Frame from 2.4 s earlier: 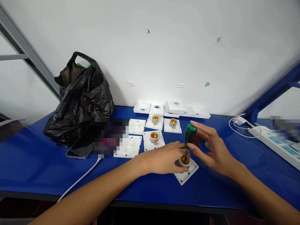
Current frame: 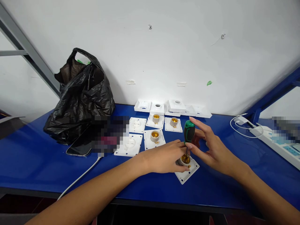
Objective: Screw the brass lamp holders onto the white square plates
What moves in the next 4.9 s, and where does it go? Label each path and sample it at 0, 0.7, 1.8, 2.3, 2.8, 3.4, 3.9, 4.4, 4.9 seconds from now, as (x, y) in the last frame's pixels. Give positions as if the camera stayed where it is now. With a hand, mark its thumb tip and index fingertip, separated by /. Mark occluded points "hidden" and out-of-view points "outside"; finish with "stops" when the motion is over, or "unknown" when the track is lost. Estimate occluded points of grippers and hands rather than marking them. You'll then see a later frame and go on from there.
right hand: (188, 145)/(188, 118) (188, 145)/(188, 118) (189, 145)/(189, 119) (189, 145)/(189, 118) (189, 145)/(188, 118) (188, 146)/(188, 119) (188, 146)/(188, 119) (188, 147)/(189, 121) (191, 145)/(193, 125)

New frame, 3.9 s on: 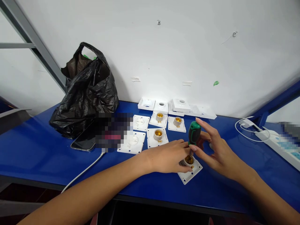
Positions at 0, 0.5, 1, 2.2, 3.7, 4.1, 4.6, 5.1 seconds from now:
green and black screwdriver: (194, 135) (194, 136) (196, 138) (205, 142) (207, 140) (209, 140) (209, 141) (206, 138)
left hand: (194, 173)/(186, 165) (194, 173)/(187, 165) (194, 173)/(189, 165) (195, 173)/(190, 163) (193, 173)/(193, 163) (189, 171)/(192, 160) (187, 171)/(191, 161) (187, 171)/(191, 162)
right hand: (192, 146)/(194, 118) (193, 147)/(195, 120) (196, 146)/(200, 125) (209, 147)/(217, 131) (197, 145)/(221, 132) (195, 142)/(218, 132) (194, 142)/(218, 131) (195, 142)/(210, 126)

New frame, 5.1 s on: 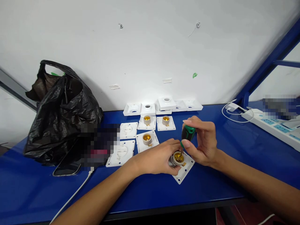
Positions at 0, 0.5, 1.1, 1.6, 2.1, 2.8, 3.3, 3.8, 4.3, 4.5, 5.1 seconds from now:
green and black screwdriver: (187, 136) (189, 139) (188, 138) (189, 138) (189, 139) (191, 139) (186, 141) (190, 139) (192, 138) (186, 142) (191, 140)
right hand: (179, 141)/(185, 124) (179, 140)/(188, 124) (179, 140)/(188, 125) (179, 138)/(185, 125) (178, 140)/(185, 128) (183, 140)/(190, 126) (186, 141)/(182, 129) (182, 139)/(186, 128) (184, 137)/(191, 127) (188, 146)/(186, 133) (185, 144)/(192, 130)

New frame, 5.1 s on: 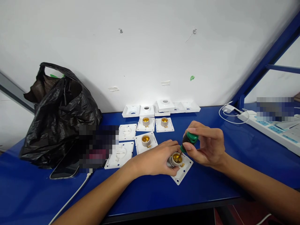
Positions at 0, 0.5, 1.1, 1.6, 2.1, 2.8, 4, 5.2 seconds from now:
green and black screwdriver: (189, 141) (187, 143) (189, 144) (190, 145) (187, 148) (186, 146) (184, 147) (184, 149)
white square plate with brass lamp holder: (179, 166) (178, 166) (178, 166) (179, 170) (179, 171) (180, 170) (176, 171) (176, 170)
left hand: (180, 171)/(178, 161) (180, 171)/(182, 161) (184, 173)/(180, 158) (184, 178)/(184, 165) (182, 178)/(183, 165) (183, 178)/(182, 165) (175, 177)/(178, 164) (174, 176)/(177, 165)
right hand: (183, 144)/(189, 131) (188, 149)/(185, 132) (188, 150)/(184, 134) (190, 152)/(184, 135) (189, 156)/(181, 137) (179, 152)/(178, 135) (179, 154)/(177, 137) (178, 160)/(179, 140)

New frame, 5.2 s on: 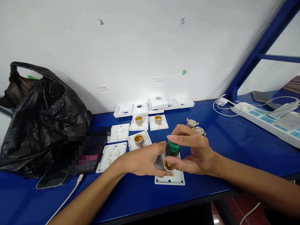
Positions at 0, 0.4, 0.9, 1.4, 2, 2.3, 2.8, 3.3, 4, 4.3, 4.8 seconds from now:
green and black screwdriver: (172, 150) (165, 149) (166, 151) (165, 149) (166, 148) (166, 148) (166, 148) (166, 148) (165, 148) (164, 147) (162, 147)
left hand: (168, 175)/(171, 163) (170, 175)/(177, 162) (167, 177)/(172, 167) (168, 176)/(179, 153) (169, 176)/(178, 154) (169, 176)/(178, 154) (169, 175)/(178, 153) (168, 175)/(179, 152) (168, 176)/(177, 152) stops
right hand: (166, 161)/(164, 141) (168, 158)/(158, 138) (169, 162)/(162, 139) (170, 158)/(161, 137) (168, 158)/(161, 138) (167, 158)/(162, 137) (167, 157)/(161, 137) (167, 157)/(161, 135) (168, 157)/(161, 136) (168, 156)/(161, 135) (167, 156)/(158, 135)

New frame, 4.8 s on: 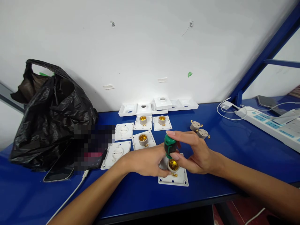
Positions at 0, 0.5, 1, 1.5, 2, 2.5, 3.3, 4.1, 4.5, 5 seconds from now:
green and black screwdriver: (170, 146) (168, 146) (167, 145) (167, 145) (166, 145) (166, 144) stops
left hand: (171, 175)/(180, 153) (170, 174)/(180, 158) (170, 175)/(181, 160) (170, 175)/(181, 162) (170, 174)/(182, 161) (170, 174)/(179, 163) (171, 175)/(175, 167) stops
right hand: (174, 155)/(168, 133) (171, 154)/(164, 132) (171, 155)/(163, 132) (171, 154)/(161, 134) (169, 156)/(161, 133) (168, 156)/(159, 133) (168, 155)/(157, 131) stops

